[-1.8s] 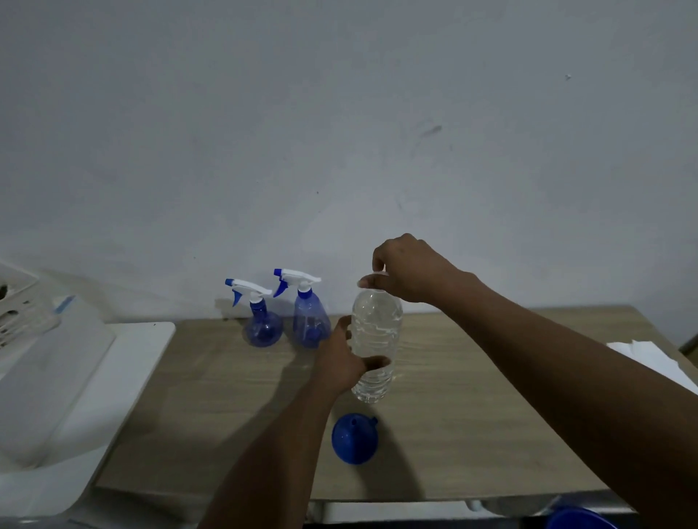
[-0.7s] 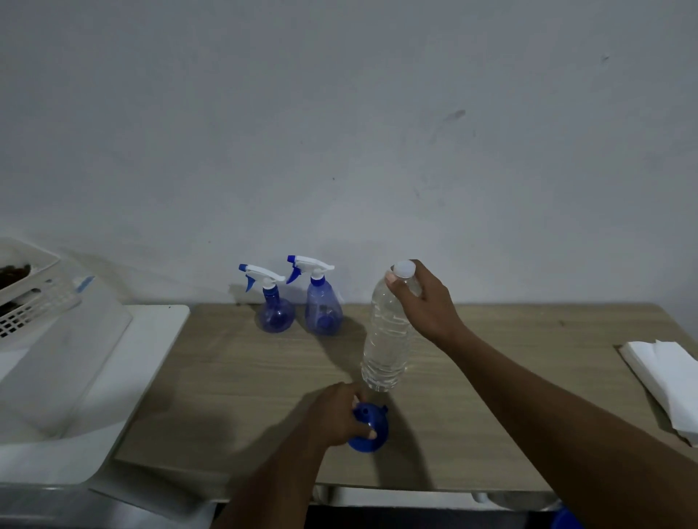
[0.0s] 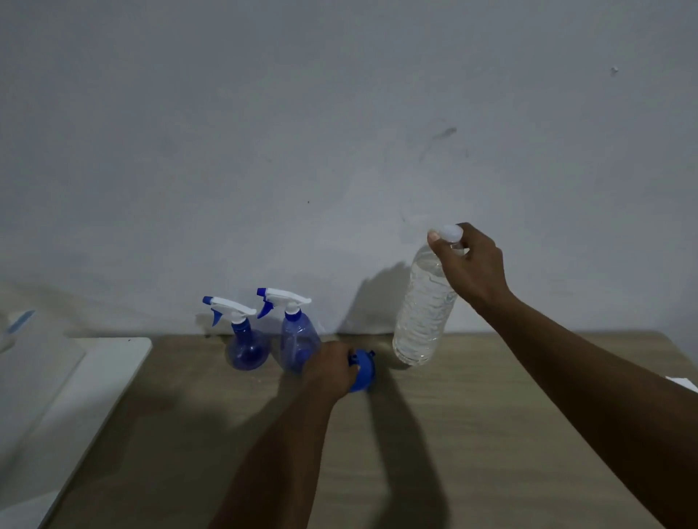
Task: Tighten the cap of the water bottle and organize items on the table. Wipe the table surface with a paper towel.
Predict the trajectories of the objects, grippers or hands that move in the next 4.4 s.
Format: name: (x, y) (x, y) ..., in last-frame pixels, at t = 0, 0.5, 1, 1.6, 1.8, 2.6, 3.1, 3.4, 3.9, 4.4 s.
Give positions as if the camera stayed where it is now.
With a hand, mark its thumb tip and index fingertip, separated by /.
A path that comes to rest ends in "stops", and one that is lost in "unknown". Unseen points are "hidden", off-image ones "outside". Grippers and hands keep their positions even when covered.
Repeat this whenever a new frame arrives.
small blue funnel: (360, 370) (361, 352) (362, 351) (355, 350) stops
left hand: (354, 362)/(352, 355) (354, 340)/(354, 335) (361, 339)/(354, 329) (431, 368)/(427, 361) (480, 400)/(476, 390) outside/(687, 465) outside outside (694, 413)/(695, 415) (675, 413)/(674, 414)
right hand: (436, 231)/(440, 236) (430, 242)/(439, 247) (433, 243)/(448, 244) (468, 335)/(476, 341) (511, 399)/(523, 406) outside outside outside outside outside

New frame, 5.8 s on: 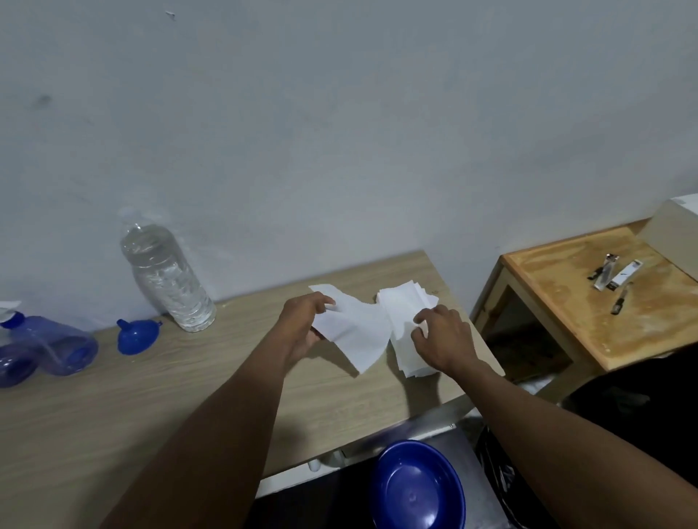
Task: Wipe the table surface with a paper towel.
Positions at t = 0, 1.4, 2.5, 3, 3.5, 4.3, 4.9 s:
white paper towel sheet: (352, 326) (220, 398) (79, 445) outside outside outside (49, 405)
left hand: (323, 313)/(335, 306) (180, 374)/(179, 370) (11, 452)/(19, 462) outside outside outside outside
right hand: (416, 328)/(418, 319) (267, 372)/(259, 371) (99, 429)/(112, 413) outside outside outside (22, 425)/(66, 382)

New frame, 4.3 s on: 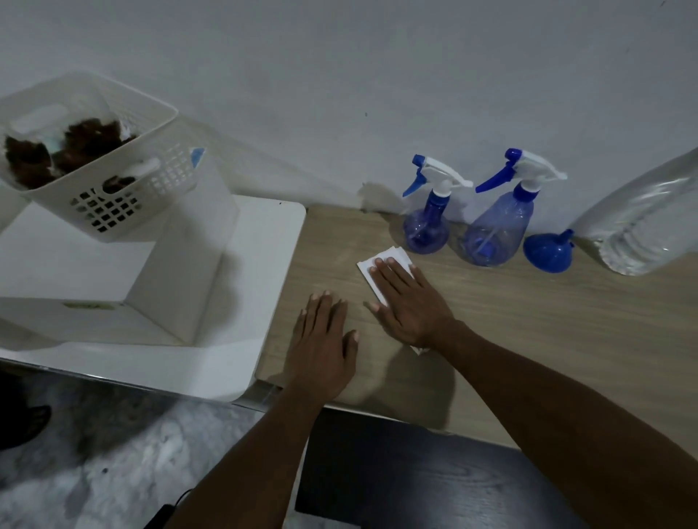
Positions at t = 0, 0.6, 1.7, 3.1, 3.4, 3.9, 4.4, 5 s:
white paper towel sheet: (388, 277) (497, 296) (349, 353) (552, 403) (385, 360) (386, 438) (665, 467) outside
left hand: (352, 332)/(341, 303) (437, 351)/(433, 348) (314, 382)/(321, 375) (396, 455)/(402, 476) (307, 460)/(311, 480) (323, 455)/(321, 491) (547, 461)/(547, 468) outside
right hand: (375, 301)/(378, 268) (478, 307)/(494, 275) (340, 391)/(340, 342) (494, 383)/(555, 394) (342, 371)/(388, 347) (368, 403)/(372, 399) (696, 455)/(660, 450) outside

